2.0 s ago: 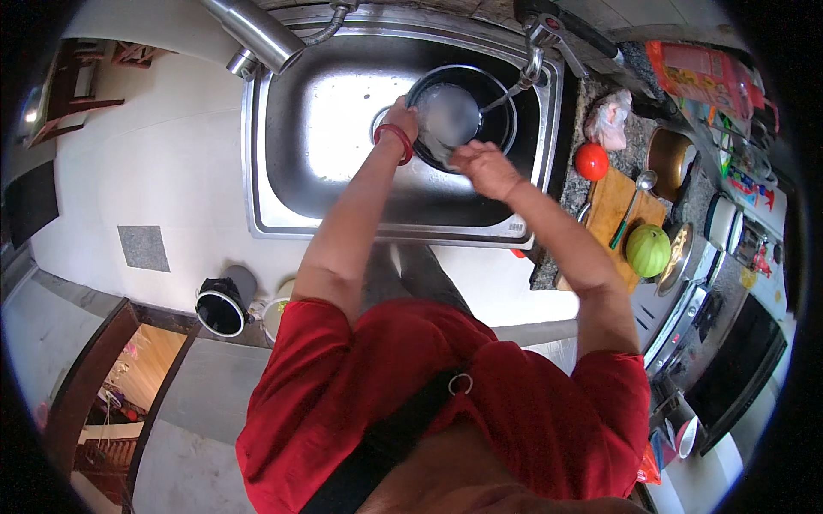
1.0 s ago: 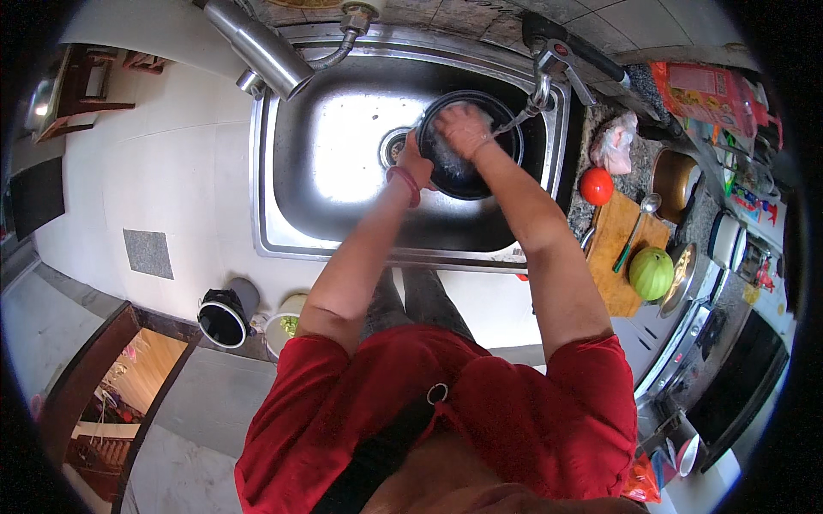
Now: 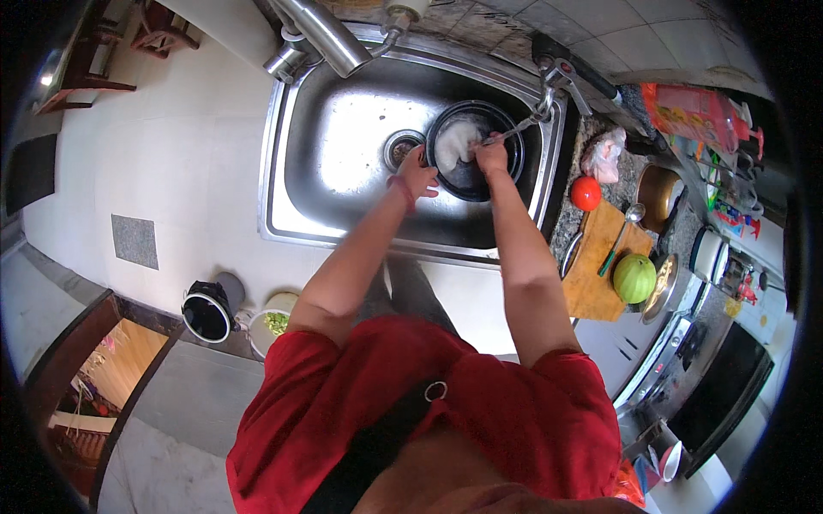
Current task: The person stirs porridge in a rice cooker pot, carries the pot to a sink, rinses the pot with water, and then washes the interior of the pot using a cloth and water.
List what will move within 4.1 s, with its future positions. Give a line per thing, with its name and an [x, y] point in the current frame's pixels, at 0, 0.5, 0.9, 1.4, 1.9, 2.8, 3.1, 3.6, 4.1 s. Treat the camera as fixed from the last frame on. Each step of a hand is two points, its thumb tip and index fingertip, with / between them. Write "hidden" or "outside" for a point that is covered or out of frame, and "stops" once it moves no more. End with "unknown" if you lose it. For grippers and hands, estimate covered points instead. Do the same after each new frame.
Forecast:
black rice cooker pot: [475, 150] [471, 151] [465, 146] [461, 143] [461, 143] [461, 143] [461, 143] [463, 148] [443, 154]
white dishcloth: [455, 144] [492, 121] [449, 150] [459, 140] [489, 152] [500, 191] [493, 162] [505, 211] [523, 210]
left hand: [438, 170]/[429, 151] [440, 172]/[435, 150] [432, 166]/[431, 144] [437, 164]/[433, 153] [478, 136]/[493, 150] [504, 169]/[517, 185] [501, 178]/[498, 173] [472, 226]/[471, 185] [467, 169]/[457, 163]
right hand: [473, 144]/[491, 139] [489, 118]/[499, 117] [464, 152]/[465, 148] [480, 138]/[487, 131] [493, 156]/[500, 154] [491, 147]/[489, 149] [479, 132]/[479, 143] [525, 176]/[514, 184] [553, 202]/[544, 192]

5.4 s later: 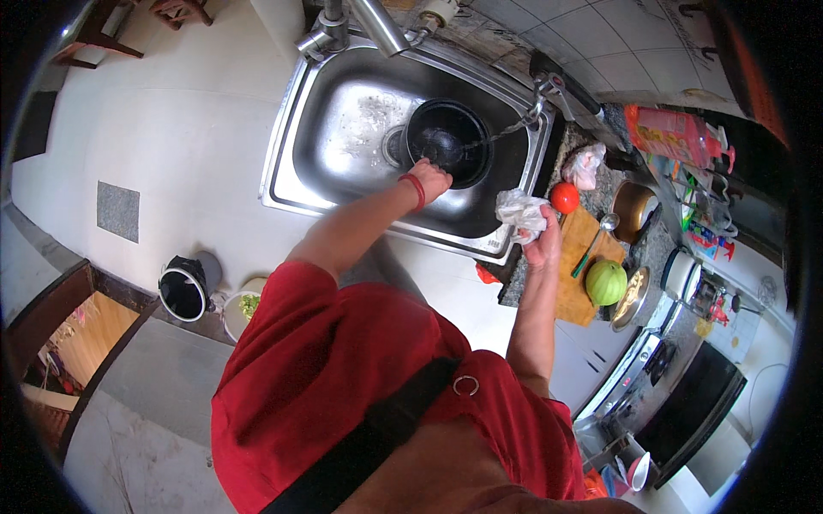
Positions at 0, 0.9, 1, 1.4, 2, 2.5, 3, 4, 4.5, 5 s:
white dishcloth: [521, 213] [526, 137] [516, 133] [480, 170] [243, 221] [172, 287] [248, 242] [527, 133] [524, 130] [448, 124]
metal faucet lever: [563, 100] [556, 101] [552, 94] [549, 89] [549, 89] [549, 89] [549, 89] [556, 94] [566, 98] [566, 98]
left hand: [438, 184]/[438, 184] [428, 207]/[423, 199] [430, 214]/[425, 208] [464, 200]/[462, 192] [249, 244]/[248, 201] [172, 289]/[172, 280] [225, 242]/[237, 227] [381, 188]/[386, 189] [404, 166]/[405, 164] [418, 156]/[418, 135]
right hand: [545, 206]/[535, 202] [551, 114]/[549, 111] [537, 109]/[540, 104] [511, 145]/[507, 139] [248, 233]/[233, 212] [163, 292]/[166, 278] [257, 227]/[263, 220] [554, 99]/[558, 102] [559, 120]/[560, 115] [466, 119]/[465, 117]

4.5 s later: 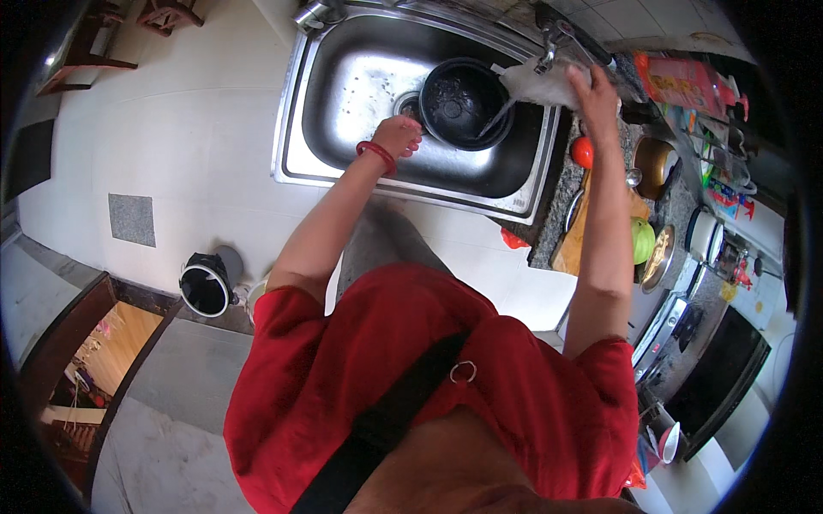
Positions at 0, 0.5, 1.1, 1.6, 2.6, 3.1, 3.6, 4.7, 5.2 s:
black rice cooker pot: [465, 104] [465, 105] [473, 105] [483, 126] [479, 119] [475, 113] [470, 120] [482, 123] [478, 120]
white dishcloth: [540, 85] [460, 86] [446, 121] [498, 112] [472, 91] [443, 115] [466, 127] [462, 89] [456, 93]
left hand: [420, 132]/[421, 130] [433, 121]/[431, 100] [437, 104]/[436, 100] [443, 106]/[442, 97] [442, 131]/[435, 107] [443, 127]/[432, 99] [440, 148]/[434, 122] [449, 135]/[433, 120] [441, 136]/[431, 123]
right hand: [574, 72]/[575, 68] [478, 80]/[477, 78] [447, 131]/[447, 121] [511, 117]/[508, 113] [471, 90]/[476, 84] [447, 136]/[442, 134] [444, 131]/[445, 128] [447, 86]/[464, 87] [442, 89]/[454, 89]

